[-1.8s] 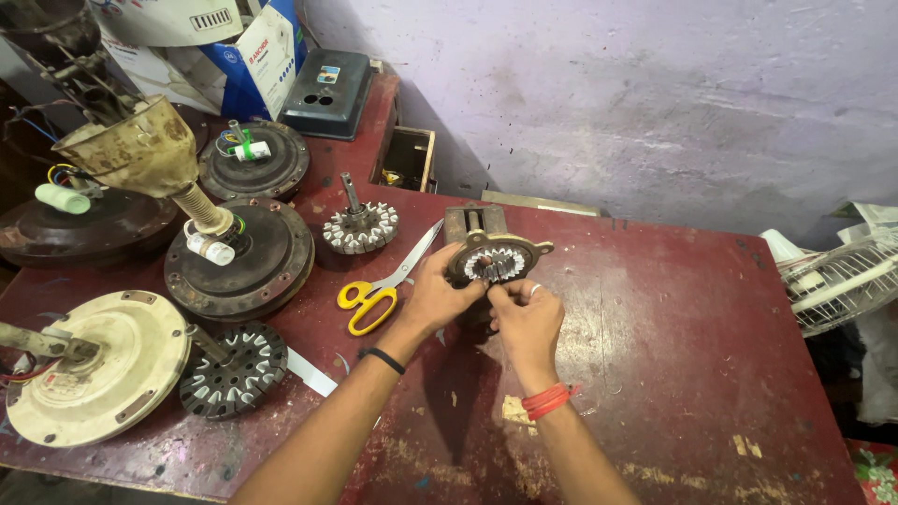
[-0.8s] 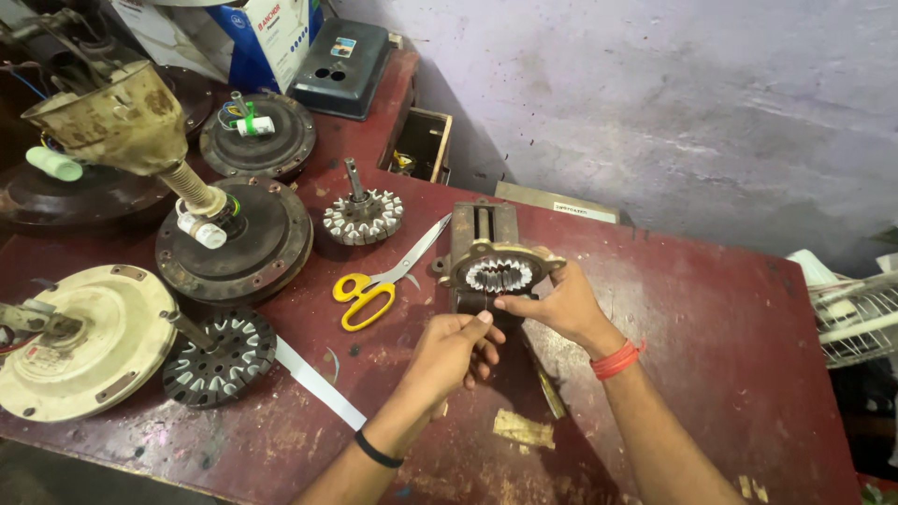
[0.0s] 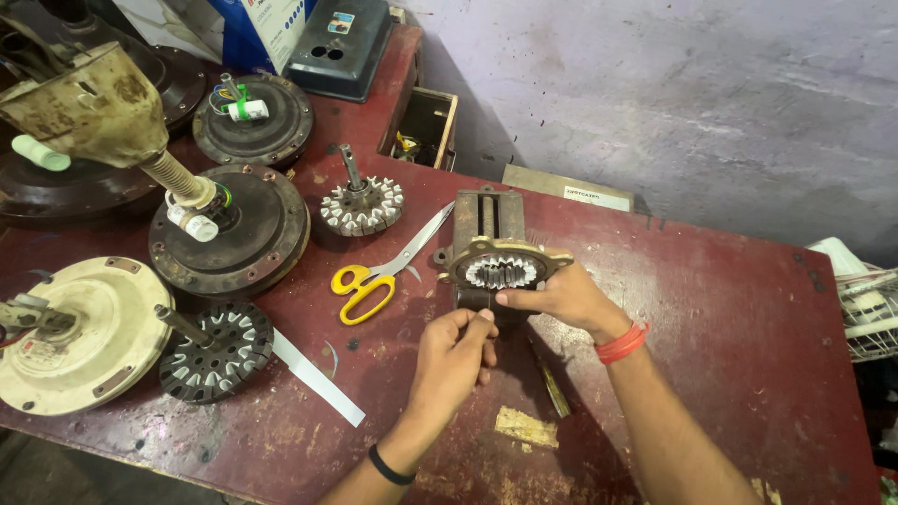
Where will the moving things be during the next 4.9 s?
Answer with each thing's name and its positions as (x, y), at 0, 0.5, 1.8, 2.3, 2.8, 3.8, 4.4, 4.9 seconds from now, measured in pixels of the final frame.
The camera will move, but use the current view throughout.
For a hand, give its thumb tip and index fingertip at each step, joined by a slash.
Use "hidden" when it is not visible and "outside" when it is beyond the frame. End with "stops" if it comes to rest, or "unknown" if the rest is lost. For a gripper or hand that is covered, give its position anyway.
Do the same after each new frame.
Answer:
thin copper wire: (490, 303) (488, 294) (502, 283) (503, 284) (504, 284) (505, 301) (490, 313) (479, 320)
left hand: (489, 313)/(493, 340) (487, 300)/(488, 331) (504, 290)/(480, 264) (506, 293)/(478, 261) (504, 298)/(482, 254) (504, 307)/(483, 254) (485, 328)/(493, 340) (465, 355)/(471, 335)
right hand: (500, 300)/(494, 251) (500, 303)/(494, 254) (513, 259)/(503, 258) (497, 264)/(489, 268) (499, 264)/(495, 264) (504, 319)/(499, 262) (496, 307)/(494, 261) (498, 308)/(496, 263)

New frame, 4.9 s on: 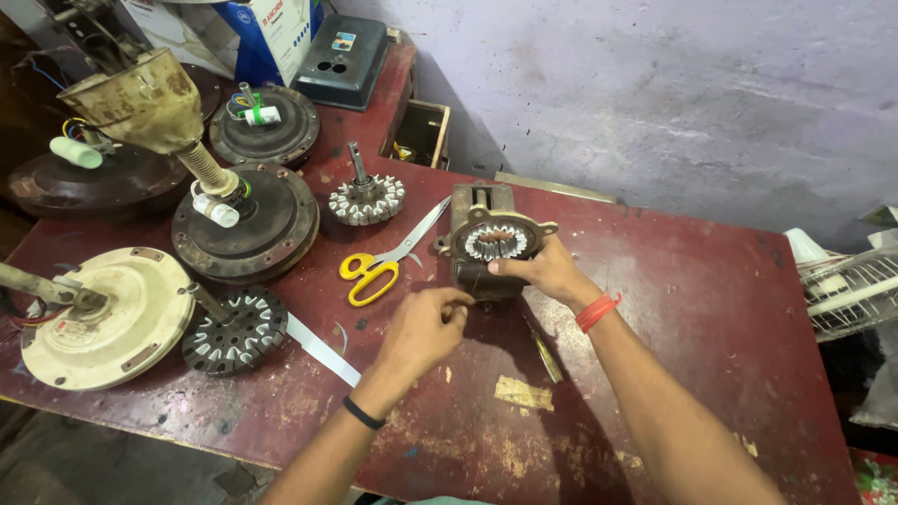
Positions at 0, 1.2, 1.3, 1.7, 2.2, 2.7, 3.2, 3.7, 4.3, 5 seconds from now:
thin copper wire: (477, 281) (496, 256) (496, 255) (498, 254) (498, 259) (474, 324) (503, 350) (482, 276) (476, 292) (490, 268)
left hand: (466, 309)/(471, 294) (489, 260)/(486, 226) (491, 258)/(486, 228) (495, 262)/(492, 228) (494, 267)/(492, 233) (491, 266)/(493, 238) (490, 267)/(490, 240) (469, 289)/(425, 233) (462, 313)/(480, 327) (480, 278)/(482, 290)
right hand: (494, 269)/(490, 231) (503, 262)/(500, 236) (502, 260)/(499, 233) (504, 263)/(499, 233) (506, 267)/(504, 237) (464, 398)/(448, 400) (541, 483)/(503, 429) (492, 296)/(486, 273) (480, 287)/(483, 274) (498, 271)/(501, 267)

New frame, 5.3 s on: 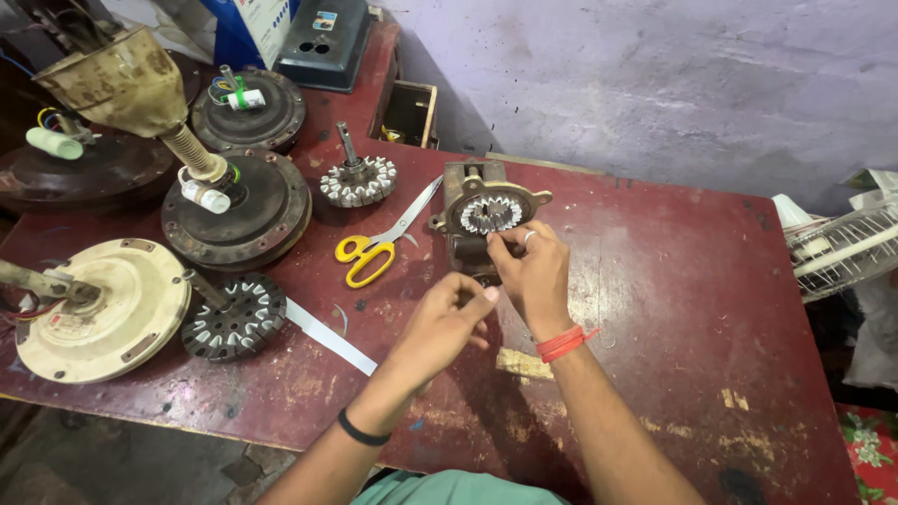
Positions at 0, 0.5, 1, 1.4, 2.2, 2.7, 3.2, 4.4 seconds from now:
thin copper wire: (492, 260) (481, 246) (477, 230) (470, 225) (487, 228) (490, 235) (488, 229) (494, 228)
left hand: (490, 294)/(485, 301) (460, 252)/(482, 266) (466, 224)/(486, 247) (463, 223)/(487, 253) (484, 231)/(497, 253) (484, 237)/(489, 248) (485, 232)/(495, 262) (494, 236)/(467, 182)
right hand: (492, 237)/(498, 238) (491, 235)/(499, 235) (499, 242)/(537, 207) (509, 233)/(517, 191) (507, 236)/(487, 195) (494, 233)/(485, 187) (496, 235)/(484, 192) (498, 239)/(493, 198)

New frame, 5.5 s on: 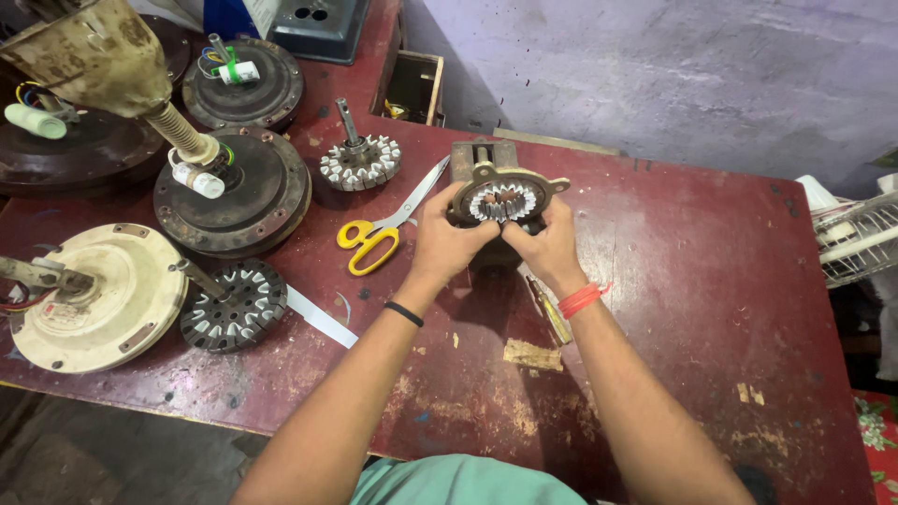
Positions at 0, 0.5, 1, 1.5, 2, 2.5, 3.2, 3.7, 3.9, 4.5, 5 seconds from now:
thin copper wire: (501, 219) (473, 248) (481, 269) (511, 257) (492, 232) (482, 233) (484, 233) (484, 245) (485, 259) (492, 251) (494, 279)
left hand: (492, 223)/(488, 198) (486, 227)/(492, 202) (486, 230)/(492, 204) (489, 234)/(483, 192) (486, 243)/(476, 248) (477, 249)/(486, 249) (478, 242)/(485, 249) (476, 263)/(485, 258) (473, 299)/(482, 293) (481, 342)/(459, 311) (498, 320)/(515, 327)
right hand: (504, 218)/(505, 187) (464, 267)/(470, 263) (481, 303)/(484, 311) (540, 302)/(544, 274) (509, 238)/(505, 191) (494, 226)/(492, 188) (496, 226)/(494, 186) (494, 230)/(495, 186) (493, 231)/(493, 186) (532, 255)/(560, 205) (498, 276)/(494, 249)

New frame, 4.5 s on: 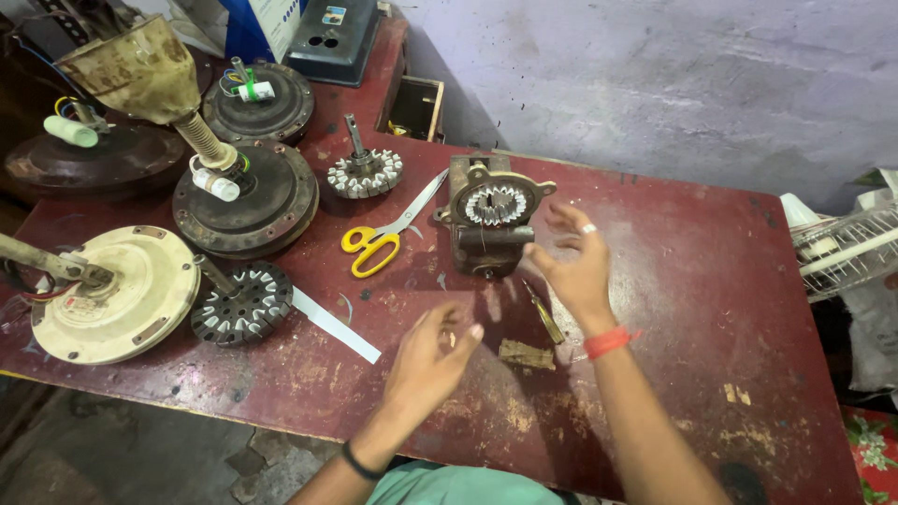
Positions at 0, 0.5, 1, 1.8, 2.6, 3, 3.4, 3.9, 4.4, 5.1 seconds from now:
thin copper wire: (484, 250) (486, 274) (478, 239) (492, 229) stops
left hand: (474, 332)/(453, 307) (490, 313)/(507, 321) (468, 231)/(467, 236) (483, 233)/(477, 239) (476, 228)/(483, 239) (484, 224)/(494, 245) (483, 220)/(491, 249) (484, 224)/(491, 250) (484, 225)/(485, 253) (479, 230)/(483, 246)
right hand: (522, 252)/(546, 206) (489, 269)/(484, 243) (489, 246)/(495, 239) (501, 228)/(515, 226) (499, 228)/(506, 215) (512, 228)/(540, 188) (502, 236)/(493, 188) (496, 230)/(491, 191) stops

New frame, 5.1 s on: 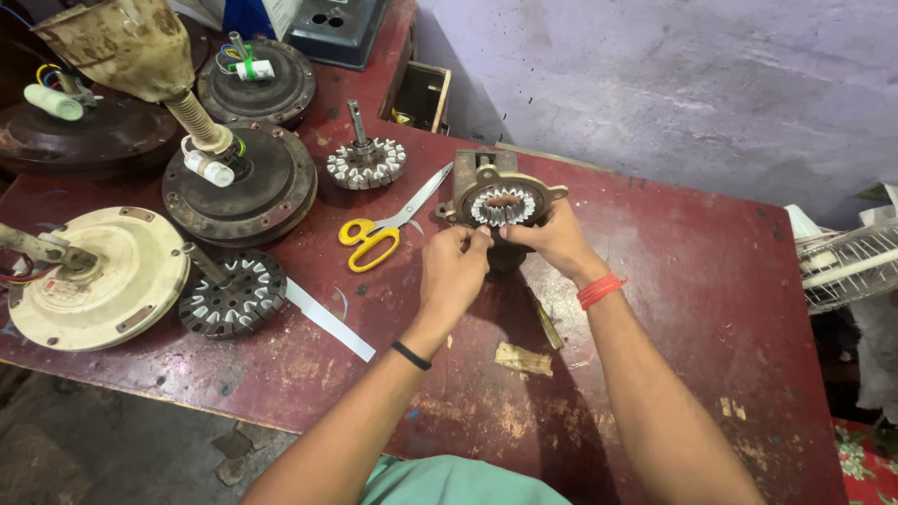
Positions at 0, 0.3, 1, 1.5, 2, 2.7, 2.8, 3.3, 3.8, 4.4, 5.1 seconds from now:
thin copper wire: (492, 227) (493, 231) (487, 235) (486, 241) (494, 225) (505, 222) (504, 222) (500, 226) (488, 249) (523, 373) (491, 236)
left hand: (483, 230)/(486, 247) (483, 238)/(484, 243) (479, 247)/(482, 250) (483, 251)/(479, 252) (483, 227)/(435, 187) (500, 232)/(493, 185) (499, 227)/(489, 183) (496, 230)/(496, 190) (496, 229)/(495, 198) stops
right hand: (503, 231)/(500, 196) (505, 231)/(500, 192) (500, 232)/(496, 190) (498, 237)/(497, 194) (506, 232)/(505, 200) (505, 231)/(503, 202) (504, 231)/(501, 204) (515, 240)/(540, 224) (482, 270)/(480, 274) (539, 412)/(516, 386) (488, 266)/(486, 246)

